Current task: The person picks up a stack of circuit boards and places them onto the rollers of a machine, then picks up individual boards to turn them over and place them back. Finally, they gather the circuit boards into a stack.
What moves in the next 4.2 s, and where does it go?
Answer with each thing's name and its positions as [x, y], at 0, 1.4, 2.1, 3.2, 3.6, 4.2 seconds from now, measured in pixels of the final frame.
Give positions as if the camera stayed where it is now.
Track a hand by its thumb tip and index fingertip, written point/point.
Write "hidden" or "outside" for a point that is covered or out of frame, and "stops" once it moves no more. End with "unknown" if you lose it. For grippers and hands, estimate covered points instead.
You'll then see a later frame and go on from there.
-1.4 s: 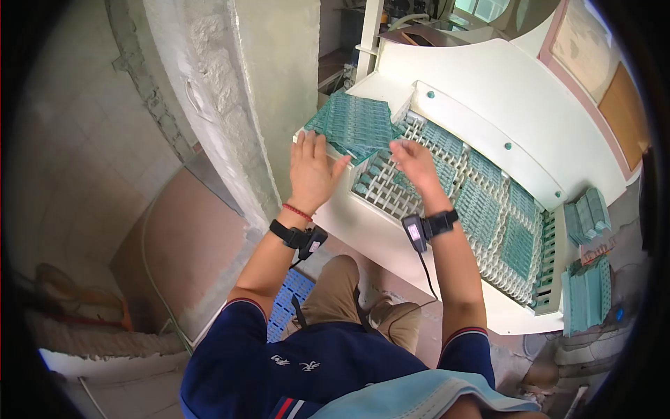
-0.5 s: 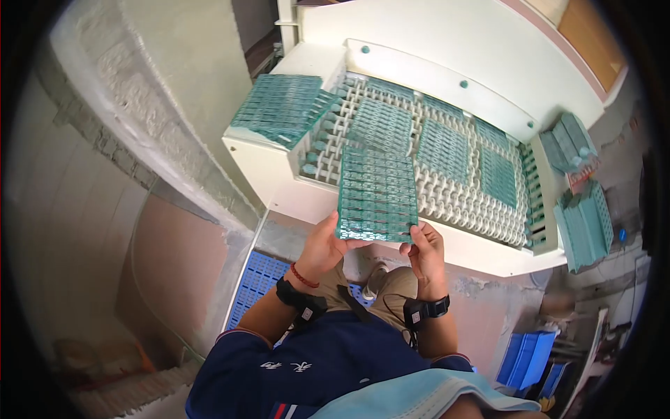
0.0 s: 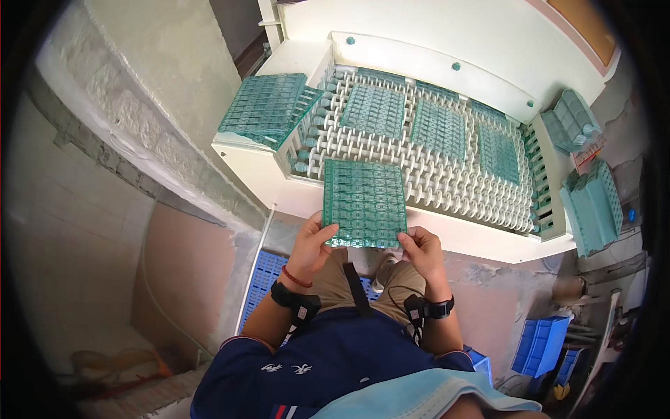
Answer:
green circuit board: [363, 203] [437, 176] [443, 112] stops
green circuit board: hidden hidden [407, 203] [501, 134] stops
green circuit board: hidden [336, 217] [366, 221] [313, 247] [332, 223] [368, 189]
left hand: [335, 227]/[343, 214] [308, 249]/[312, 228] [329, 244]/[330, 222] [265, 242]/[288, 238] [297, 228]/[313, 224] [323, 194]/[333, 191]
right hand: [402, 233]/[400, 236] [471, 202]/[461, 208] [444, 226]/[437, 230] [383, 167]/[385, 151] [409, 218]/[410, 210] [454, 230]/[446, 236]

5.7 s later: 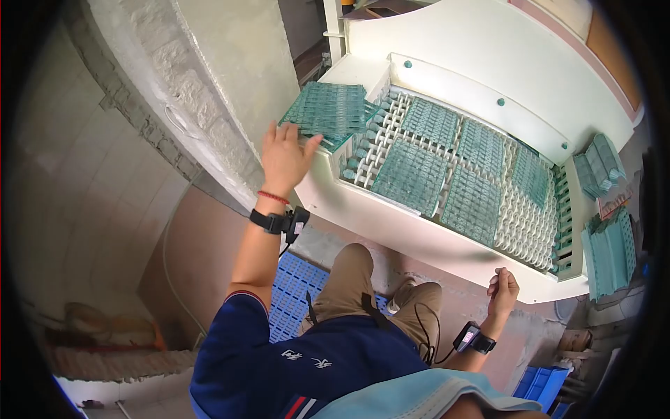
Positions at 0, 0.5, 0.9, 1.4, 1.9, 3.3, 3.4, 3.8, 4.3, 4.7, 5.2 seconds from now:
green circuit board: [330, 110] [345, 111] [419, 164] [462, 201] [538, 208] [532, 163] stops
green circuit board: hidden hidden hidden hidden hidden hidden hidden hidden hidden [478, 188] [488, 175]
green circuit board: hidden hidden hidden hidden hidden [343, 116] [360, 129] [423, 192] [440, 201] [480, 196] [530, 217]
left hand: [317, 138]/[292, 126] [327, 142]/[330, 132] [373, 186]/[386, 176] [409, 249]/[424, 241] [308, 128]/[299, 114] [340, 159]/[313, 137] [346, 175]/[325, 150] [388, 226]/[405, 230] [392, 228]/[399, 234] [380, 188]/[385, 198] [415, 222]/[419, 194]
right hand: [505, 269]/[496, 272] [497, 267]/[489, 270] [467, 259]/[458, 263] [480, 251]/[472, 249] [549, 244]/[545, 248] [384, 129]/[386, 139] [409, 145]/[407, 154] [450, 239]/[448, 241] [455, 245]/[452, 246] [493, 235]/[489, 238] [540, 250]/[536, 255]

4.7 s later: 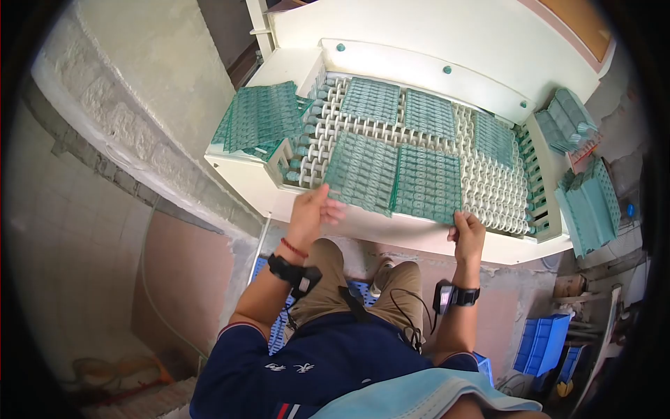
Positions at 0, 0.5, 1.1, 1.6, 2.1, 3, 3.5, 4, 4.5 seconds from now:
green circuit board: [361, 173] [365, 162] [358, 106] stops
green circuit board: [421, 183] [431, 166] stops
green circuit board: hidden [504, 191] [494, 176] stops
green circuit board: [430, 184] [494, 192] [521, 213] [489, 206] [478, 215] [442, 206] [432, 190] stops
green circuit board: hidden hidden hidden [260, 120] [310, 143] [357, 187] [348, 126] stops
green circuit board: hidden hidden hidden hidden hidden hidden hidden [276, 135] [397, 225]
left hand: [324, 186]/[333, 196] [368, 216]/[366, 186] [343, 186]/[333, 152] [275, 164]/[251, 142] [273, 176]/[278, 168] [326, 218]/[333, 212] [291, 178]/[276, 152] [284, 164]/[286, 156] [380, 254]/[393, 247]
right hand: [457, 212]/[453, 215] [512, 216]/[508, 222] [530, 253]/[527, 248] [512, 243]/[506, 241] [502, 247]/[497, 245] [464, 234]/[459, 238] [480, 239]/[473, 237] [470, 245]/[462, 246] [434, 249]/[425, 252]

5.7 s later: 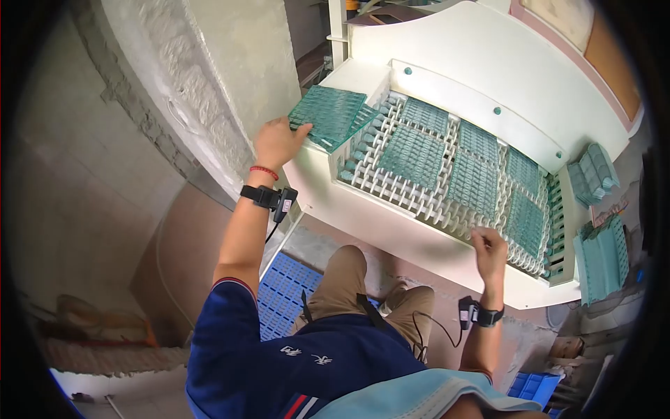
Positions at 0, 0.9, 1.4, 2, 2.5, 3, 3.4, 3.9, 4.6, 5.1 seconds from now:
green circuit board: hidden hidden hidden [401, 192] [418, 139] stops
green circuit board: hidden [358, 135] [419, 210] [472, 218] [476, 171] stops
green circuit board: hidden hidden hidden hidden hidden [355, 127] [434, 205] [527, 213] [527, 206] [516, 194]
left hand: [309, 128]/[288, 131] [337, 173]/[319, 149] [383, 232]/[395, 239] [363, 196]/[367, 206] [342, 168]/[331, 156] [356, 157]/[357, 148] [411, 245]/[423, 241] [392, 240]/[395, 229] [344, 234]/[341, 229] [343, 240]/[341, 235]
right hand: [474, 234]/[475, 232] [399, 149]/[394, 158] [443, 247]/[439, 249] [493, 256]/[486, 258] [503, 260]/[496, 260] [492, 261]/[485, 263] [459, 259]/[445, 258] [534, 254]/[525, 256] [516, 231]/[525, 225] [516, 237]/[520, 228]

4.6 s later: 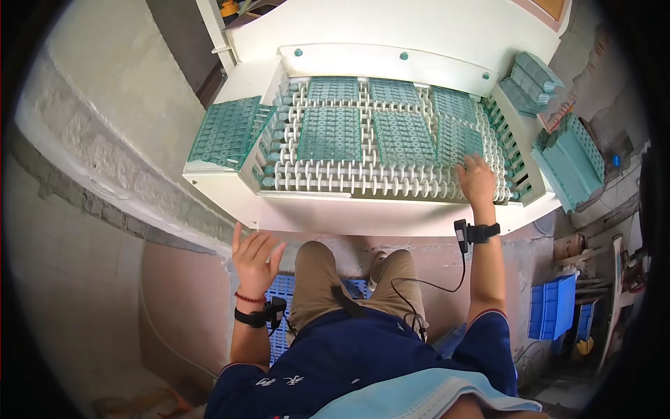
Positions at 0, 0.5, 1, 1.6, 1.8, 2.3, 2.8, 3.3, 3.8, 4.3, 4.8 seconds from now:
green circuit board: [460, 145] [444, 106] stops
green circuit board: hidden hidden hidden hidden hidden hidden hidden [319, 173] [324, 162] [310, 150] [310, 150]
green circuit board: hidden hidden hidden hidden hidden hidden hidden [385, 176] [394, 156] stops
green circuit board: hidden hidden hidden [232, 131] [227, 131] [279, 151] [344, 189] [404, 171] [471, 169] [467, 122] [467, 122]
left hand: [281, 244]/[275, 241] [283, 250]/[279, 246] [202, 160]/[185, 159] [209, 157]/[182, 157] [213, 160]/[191, 163] [259, 199]/[240, 184] [320, 215]/[329, 218] [301, 191]/[302, 203] [335, 213]/[322, 184] [260, 163]/[226, 141] [242, 160]/[235, 150]
right hand: [464, 167]/[472, 158] [467, 174]/[468, 163] [377, 209]/[376, 196] [266, 135]/[277, 139] [256, 135]/[262, 142] [338, 160]/[336, 166] [393, 211]/[390, 217] [441, 195]/[438, 199] [501, 193]/[503, 192] [485, 203]/[482, 205] [443, 212]/[442, 216]

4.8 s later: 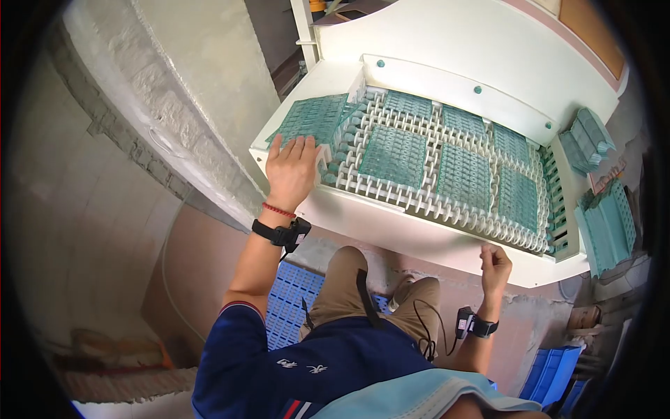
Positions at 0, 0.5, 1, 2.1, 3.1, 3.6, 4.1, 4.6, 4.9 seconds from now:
green circuit board: [311, 120] [398, 195] [423, 222] [386, 184] [408, 161] stops
green circuit board: hidden hidden [450, 239] [459, 208] [474, 179] stops
thick stack of green circuit boards: [611, 226] [611, 226] [611, 226] [611, 226] [617, 221] [616, 214] [612, 213] [613, 213] [617, 217]
left hand: [316, 150]/[311, 139] [398, 227]/[401, 215] [409, 252]/[403, 224] [344, 199]/[351, 203] [332, 193]/[341, 210] [339, 210]/[346, 225] [451, 226]/[452, 240] [591, 210]/[577, 231] [620, 210]/[596, 225]
right hand: [485, 247]/[483, 251] [437, 227]/[422, 236] [446, 252]/[442, 259] [482, 238]/[478, 243] [636, 250]/[624, 257] [622, 245]/[618, 250] [637, 238]/[634, 242] [634, 232]/[628, 237] [630, 240]/[625, 253]

